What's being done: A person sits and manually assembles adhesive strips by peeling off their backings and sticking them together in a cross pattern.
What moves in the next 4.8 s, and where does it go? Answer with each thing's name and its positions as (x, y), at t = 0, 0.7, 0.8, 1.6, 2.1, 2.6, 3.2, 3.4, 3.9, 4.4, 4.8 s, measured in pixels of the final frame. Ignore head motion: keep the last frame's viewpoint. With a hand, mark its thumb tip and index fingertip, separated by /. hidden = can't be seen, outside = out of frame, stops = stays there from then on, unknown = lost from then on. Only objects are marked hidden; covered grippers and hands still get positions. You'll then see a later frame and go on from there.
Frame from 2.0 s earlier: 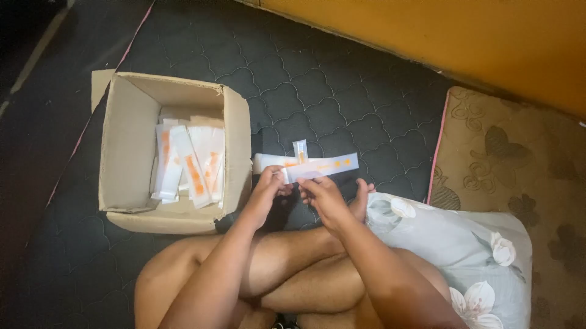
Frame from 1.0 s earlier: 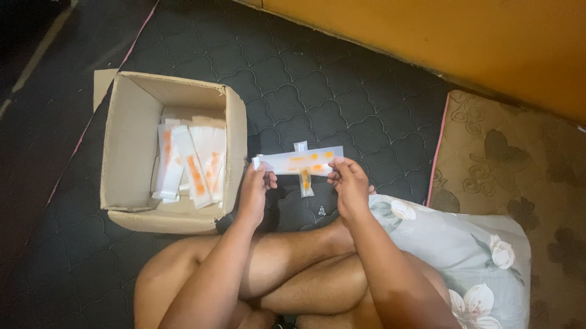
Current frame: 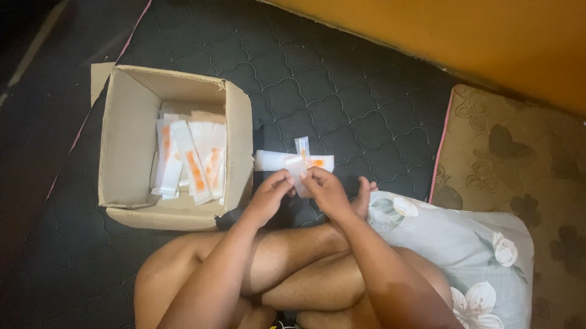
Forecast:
translucent strip with orange print: (299, 177) (279, 183) (279, 183) (314, 165) (310, 155) (309, 154) (302, 163) (297, 178) (299, 193) (281, 210) (280, 209)
left hand: (293, 179)/(293, 188) (260, 161)/(267, 167) (259, 161)/(266, 167) (297, 180)/(296, 186) (265, 165)/(265, 169) (262, 162)/(266, 164) (263, 162)/(267, 166) (281, 179)/(280, 184) (290, 178)/(288, 188) (266, 164)/(266, 170) (264, 161)/(267, 168)
right hand: (302, 174)/(302, 185) (294, 220)/(297, 218) (294, 220)/(296, 219) (298, 174)/(301, 187) (338, 156)/(332, 155) (340, 156)/(334, 154) (339, 160)/(354, 145) (318, 167)/(315, 162) (300, 178)/(295, 187) (286, 232)/(283, 232) (285, 236)/(283, 235)

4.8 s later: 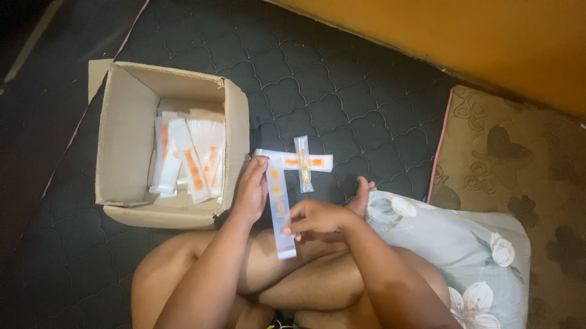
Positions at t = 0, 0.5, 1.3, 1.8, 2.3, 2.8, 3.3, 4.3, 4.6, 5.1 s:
translucent strip with orange print: (279, 207) (320, 160) (298, 158) (299, 159) (293, 161) stops
narrow clear packet with orange print: (303, 164) (303, 164) (303, 164) (303, 164) (303, 164) (311, 186) (345, 165) (311, 162) stops
left hand: (263, 159)/(266, 166) (293, 176)/(293, 181) (270, 167)/(266, 173) (262, 163)/(266, 175) (297, 195)/(288, 172) (295, 195)/(285, 174) (292, 198)/(284, 177) (120, 150)/(128, 145) (118, 147)/(128, 142) (118, 145)/(132, 141)
right hand: (284, 234)/(282, 233) (303, 170)/(306, 180) (342, 153)/(340, 150) (342, 163)/(341, 157) (334, 170)/(334, 163) (305, 192)/(303, 182) (340, 173)/(335, 168) (201, 172)/(200, 155) (182, 180)/(195, 165) (207, 175)/(209, 167)

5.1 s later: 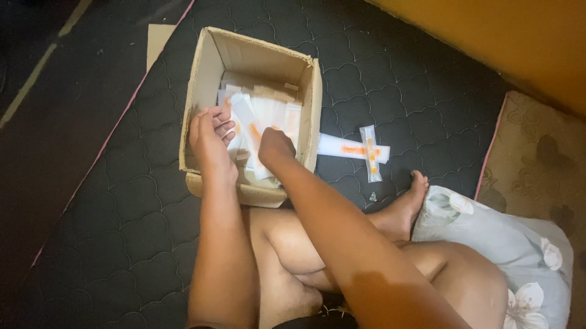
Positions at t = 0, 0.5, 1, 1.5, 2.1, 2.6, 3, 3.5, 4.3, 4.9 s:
translucent strip with orange print: (252, 131) (252, 135) (254, 93) (371, 156) (366, 152) (382, 153) (367, 140) (368, 132) (363, 159) (357, 167)
left hand: (208, 112)/(218, 111) (211, 114)/(219, 110) (218, 113)/(232, 120) (349, 153)/(347, 161) (349, 147)/(350, 143) (364, 151)/(362, 150) (344, 138)/(344, 141) (342, 130)/(342, 134) (360, 143)/(358, 148) (351, 140)/(352, 149)
right hand: (268, 155)/(269, 147) (271, 145)/(271, 145) (274, 114)/(270, 116) (409, 175)/(405, 177) (422, 163)/(405, 169) (365, 153)/(357, 164) (393, 143)/(384, 141) (417, 139)/(406, 137) (376, 151)/(376, 146) (366, 166)/(366, 177)

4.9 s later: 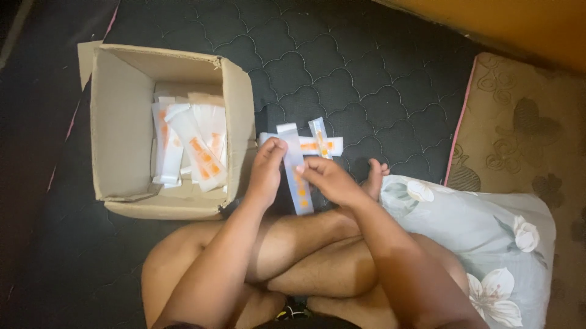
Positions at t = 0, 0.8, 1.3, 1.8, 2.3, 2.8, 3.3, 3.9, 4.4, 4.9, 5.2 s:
translucent strip with orange print: (296, 169) (288, 168) (329, 153) (322, 137) (321, 132) (307, 163) (299, 172) (286, 181) (329, 146) (323, 141) (313, 134)
left hand: (282, 143)/(282, 153) (276, 139)/(277, 146) (304, 159)/(306, 171) (276, 149)/(277, 161) (272, 141)/(277, 148) (294, 160)/(295, 167) (287, 155)/(290, 158) (262, 139)/(264, 145) (291, 145)/(304, 149) (282, 147)/(282, 157) (269, 142)/(270, 149)
right hand: (301, 168)/(301, 181) (289, 211)/(286, 209) (310, 161)/(311, 178) (349, 140)/(345, 142) (357, 134)/(356, 136) (312, 157)/(309, 154) (300, 166)/(302, 177) (293, 226)/(294, 223) (308, 151)/(312, 168) (324, 143)/(320, 152) (364, 132)/(353, 131)

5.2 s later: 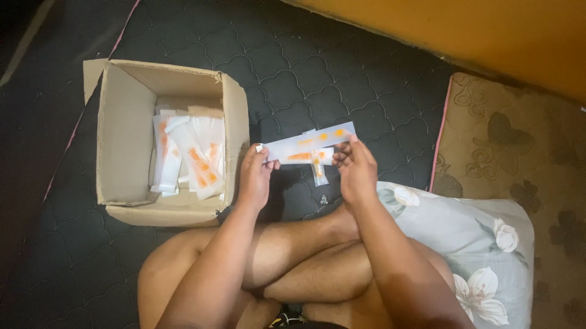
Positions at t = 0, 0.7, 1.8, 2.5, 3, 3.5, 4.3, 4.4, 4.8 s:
translucent strip with orange print: (307, 143) (318, 143) (299, 143) (295, 169) (294, 172) (275, 170) (302, 157) (312, 149) (310, 149)
left hand: (266, 149)/(267, 156) (277, 151)/(285, 145) (264, 152)/(265, 159) (281, 157)/(286, 163) (288, 159)/(289, 165) (261, 145)/(263, 151) (273, 146)/(285, 152) (286, 156)/(293, 159) (292, 159)/(290, 167)
right hand: (353, 140)/(343, 140) (350, 144)/(339, 146) (345, 141)/(341, 141) (308, 158)/(307, 154) (303, 165)/(304, 173) (286, 202)/(284, 202) (295, 167)/(293, 174) (308, 157)/(307, 167) (311, 156)/(310, 166)

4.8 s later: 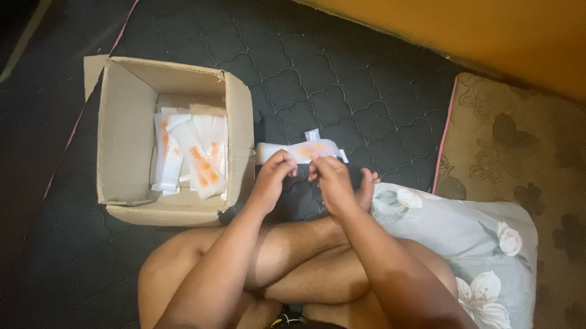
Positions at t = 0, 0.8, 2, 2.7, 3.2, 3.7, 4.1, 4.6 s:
translucent strip with orange print: (313, 150) (319, 137) (295, 186) (293, 180) (320, 156) (313, 143) (315, 141) (317, 137)
left hand: (295, 160)/(292, 167) (272, 151)/(273, 157) (271, 153)/(275, 156) (267, 143)/(274, 149) (308, 166)/(307, 167) (275, 155)/(274, 165) (274, 149)/(280, 162) (276, 149)/(283, 144)
right hand: (313, 157)/(313, 167) (350, 141)/(347, 144) (293, 187)/(294, 195) (295, 207)/(300, 211) (303, 160)/(308, 176) (346, 143)/(341, 145) (360, 138)/(351, 137) (363, 138)/(351, 136)

